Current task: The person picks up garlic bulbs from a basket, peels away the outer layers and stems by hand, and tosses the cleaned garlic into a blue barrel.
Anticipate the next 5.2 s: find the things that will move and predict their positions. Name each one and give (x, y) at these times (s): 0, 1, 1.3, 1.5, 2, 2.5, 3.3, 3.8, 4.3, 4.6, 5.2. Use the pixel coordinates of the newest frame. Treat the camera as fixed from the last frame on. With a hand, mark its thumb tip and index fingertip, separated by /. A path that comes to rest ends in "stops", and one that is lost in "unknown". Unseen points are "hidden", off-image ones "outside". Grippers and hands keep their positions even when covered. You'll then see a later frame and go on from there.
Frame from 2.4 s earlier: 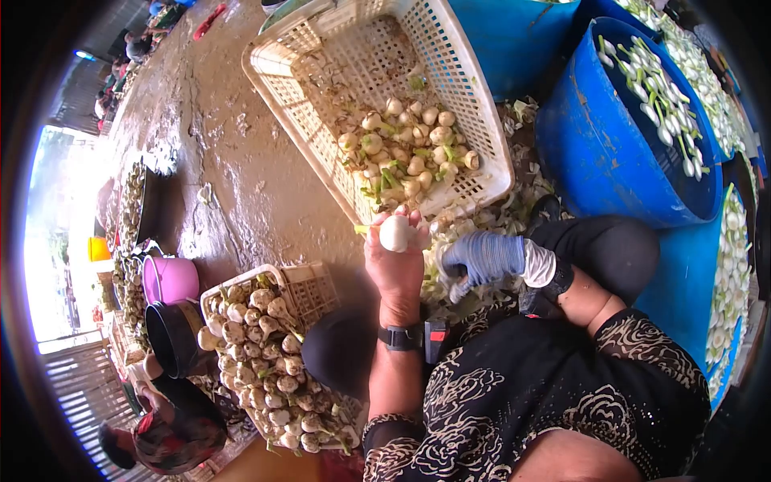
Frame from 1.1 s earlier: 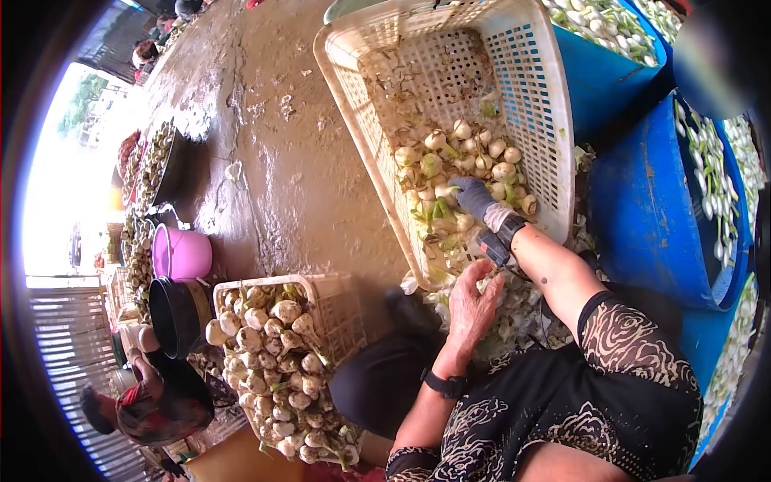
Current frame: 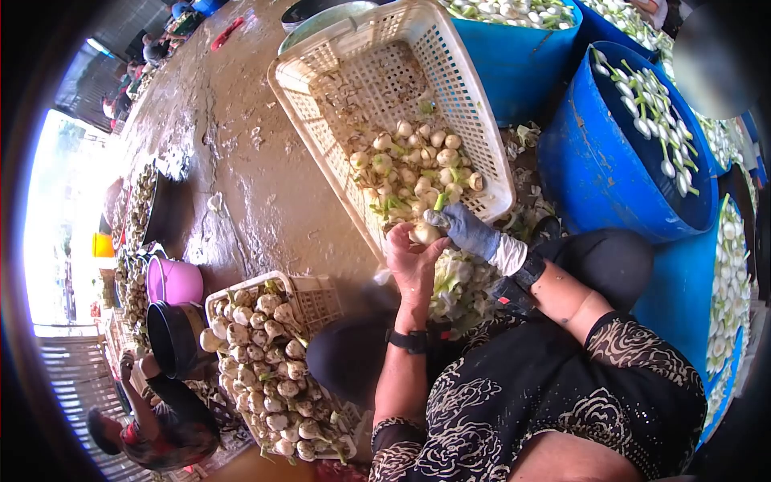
white garlic bulb with green stem: (426, 231) (427, 234) (429, 230) (432, 235) (432, 238) (412, 241) (477, 20) hidden hidden hidden hidden
white garlic bulb with green stem: hidden hidden hidden hidden hidden hidden hidden (398, 201) (419, 221) (428, 228) (426, 226)
left hand: (442, 238)/(414, 223) (411, 223)/(434, 229) (439, 237)/(425, 225) (445, 240)/(428, 221) (448, 242)/(429, 225) (398, 227)/(408, 210) (435, 230)/(439, 234) (417, 228)/(407, 224) (438, 232)/(408, 207) (447, 242)/(414, 213) (432, 234)/(421, 209)
right hand: (427, 220)/(431, 225) (440, 221)/(439, 218) (447, 213)/(454, 208) (456, 225)/(452, 214) (455, 221)/(452, 219) (456, 248)/(456, 246) (415, 92)/(403, 92) (402, 184)/(402, 181) (436, 182)/(433, 201) (424, 207)/(425, 208) (438, 209)/(436, 204)

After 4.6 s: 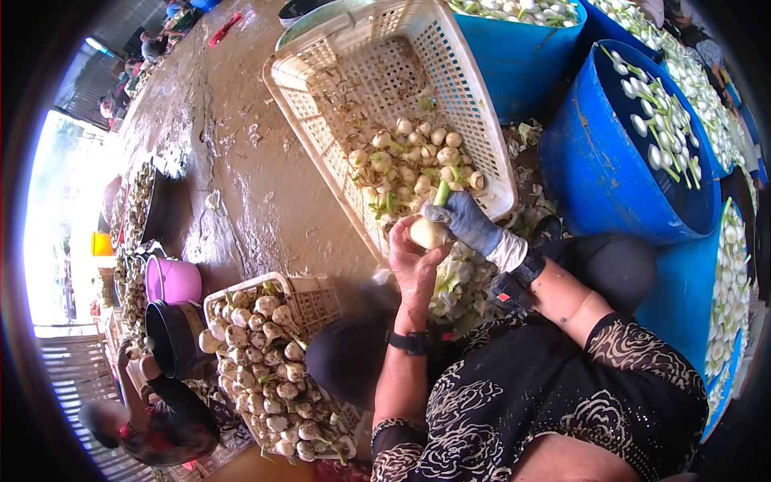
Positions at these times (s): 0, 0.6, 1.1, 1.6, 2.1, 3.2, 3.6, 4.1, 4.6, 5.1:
white garlic bulb with green stem: (429, 231) (425, 230) (416, 235) (416, 235) (418, 237) (429, 237) (436, 240) (445, 243) (418, 246) (425, 259)
left hand: (448, 246)/(414, 215) (433, 238)/(421, 211) (430, 236)/(434, 224) (433, 233)/(416, 218) (444, 242)/(417, 219) (449, 242)/(422, 221) (449, 248)/(437, 220) (452, 254)/(447, 222) (401, 235)/(420, 225) (423, 245)/(425, 242)
right hand: (425, 210)/(425, 210) (438, 211)/(436, 206) (436, 238)/(429, 215) (441, 220)/(442, 205) (445, 241)/(440, 217) (459, 230)/(462, 226) (467, 209)/(472, 210) (469, 204)/(471, 204) (490, 240)/(482, 226) (464, 235)/(443, 218)

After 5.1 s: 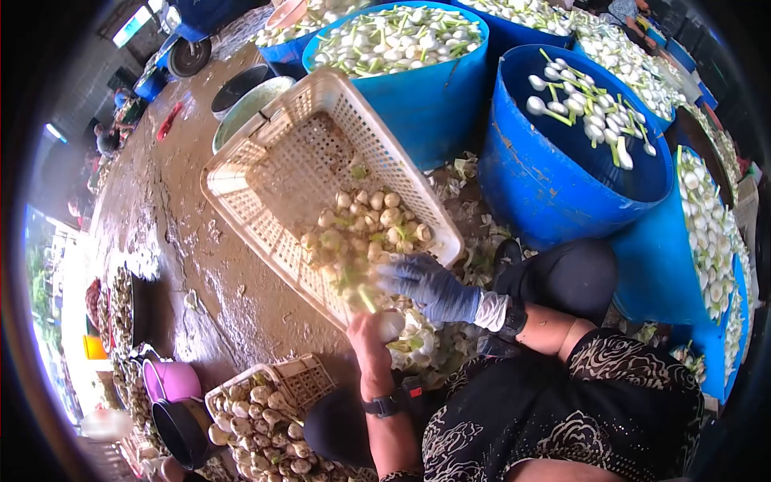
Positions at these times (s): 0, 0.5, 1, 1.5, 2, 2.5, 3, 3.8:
white garlic bulb with green stem: (387, 324) (523, 121) (600, 169) stops
white garlic bulb with green stem: hidden hidden hidden (377, 289) (398, 303) (401, 307) (398, 305) (390, 307)
left hand: (377, 315)/(380, 312) (386, 304)/(399, 309) (388, 305)/(398, 310) (370, 308)/(364, 307) (403, 311)/(399, 301) (404, 308)/(404, 297) (411, 307)/(391, 297) (389, 313)/(391, 301)
right hand: (410, 299)/(385, 290) (495, 159)/(486, 163) (361, 276)/(361, 269) (363, 265)/(358, 274) (382, 287)/(377, 282) (396, 278)/(390, 273) (398, 292)/(407, 295) (405, 293)/(408, 290)

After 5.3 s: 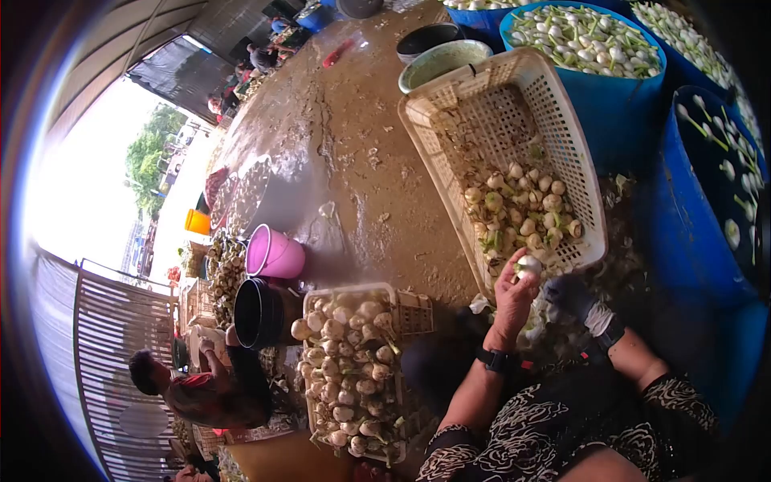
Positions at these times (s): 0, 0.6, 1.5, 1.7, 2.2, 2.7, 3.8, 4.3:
white garlic bulb with green stem: (528, 268) (542, 278) (546, 279) (552, 287) (555, 271) (550, 276) (549, 270) (555, 161)
left hand: (534, 272)/(525, 249) (544, 285)/(538, 264) (546, 290)/(541, 267) (549, 297)/(544, 260) (546, 281)/(543, 269) (538, 280)/(542, 275) (529, 273)/(532, 270) (557, 311)/(556, 308)
right hand: (542, 297)/(549, 294) (554, 270)/(552, 263) (558, 266)/(558, 264) (560, 266)/(557, 262) (565, 263)/(559, 261) (561, 270)/(558, 267) (566, 261)/(560, 259) (583, 181)/(569, 166)

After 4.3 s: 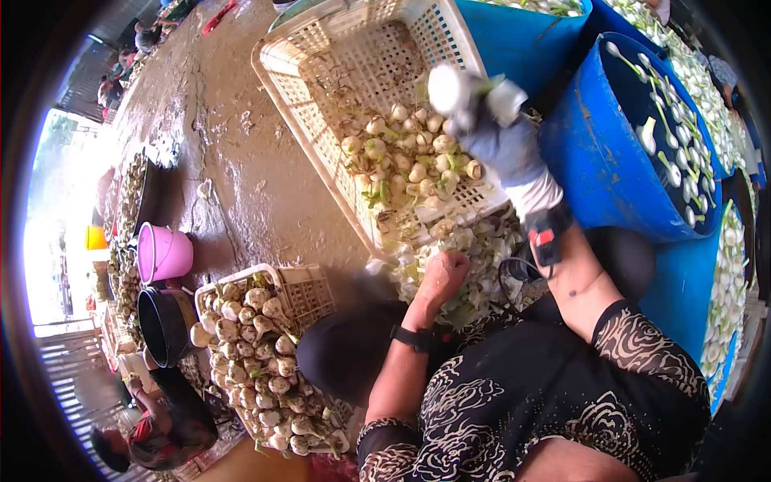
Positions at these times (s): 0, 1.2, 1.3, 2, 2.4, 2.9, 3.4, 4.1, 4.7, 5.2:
white garlic bulb with green stem: (448, 89) (663, 122) stops
white garlic bulb with green stem: hidden (401, 228) (412, 226) (430, 241) (430, 245) (423, 242) (431, 245) (442, 245) (405, 249) (446, 247)
left hand: (466, 266)/(464, 262) (408, 225)/(392, 214) (429, 231)/(397, 217) (426, 240)/(417, 226) (403, 230)/(417, 223) (433, 238)/(433, 226) (436, 246)/(421, 223) (452, 254)/(437, 231) (387, 236)/(397, 233) (429, 230)/(455, 246)
right hand: (488, 112)/(468, 95) (422, 172)/(413, 188) (422, 191)/(428, 205) (446, 229)/(435, 220) (442, 230)/(442, 216) (440, 236)/(438, 218) (460, 238)/(452, 217) (461, 224)/(456, 220) (497, 249)/(487, 254) (463, 248)/(458, 238)

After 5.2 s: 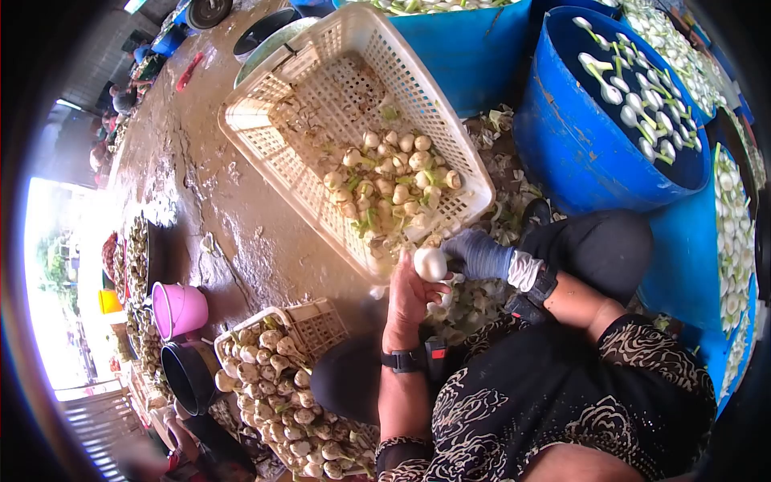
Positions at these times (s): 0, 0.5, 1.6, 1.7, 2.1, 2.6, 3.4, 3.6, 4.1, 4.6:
large garlic bulb with green stem: (420, 160) (418, 160) (397, 240) (405, 243) (421, 252) (400, 251) (414, 261) (404, 265) (414, 262) (434, 257)
left hand: (407, 253)/(437, 262) (411, 245)/(422, 244) (395, 251)/(381, 236) (395, 253)/(387, 239) (406, 263)/(406, 249) (409, 251)/(396, 237) (423, 277)/(407, 244) (397, 274)/(389, 244) (432, 266)/(410, 243) (449, 278)/(411, 236)
right hand: (448, 261)/(442, 253) (421, 171)/(430, 157) (407, 247)/(396, 216) (412, 246)/(401, 217) (430, 253)/(414, 228) (421, 247)/(417, 216) (472, 178)/(470, 177) (450, 264)/(438, 253) (434, 260)/(421, 247) (449, 246)/(447, 242)

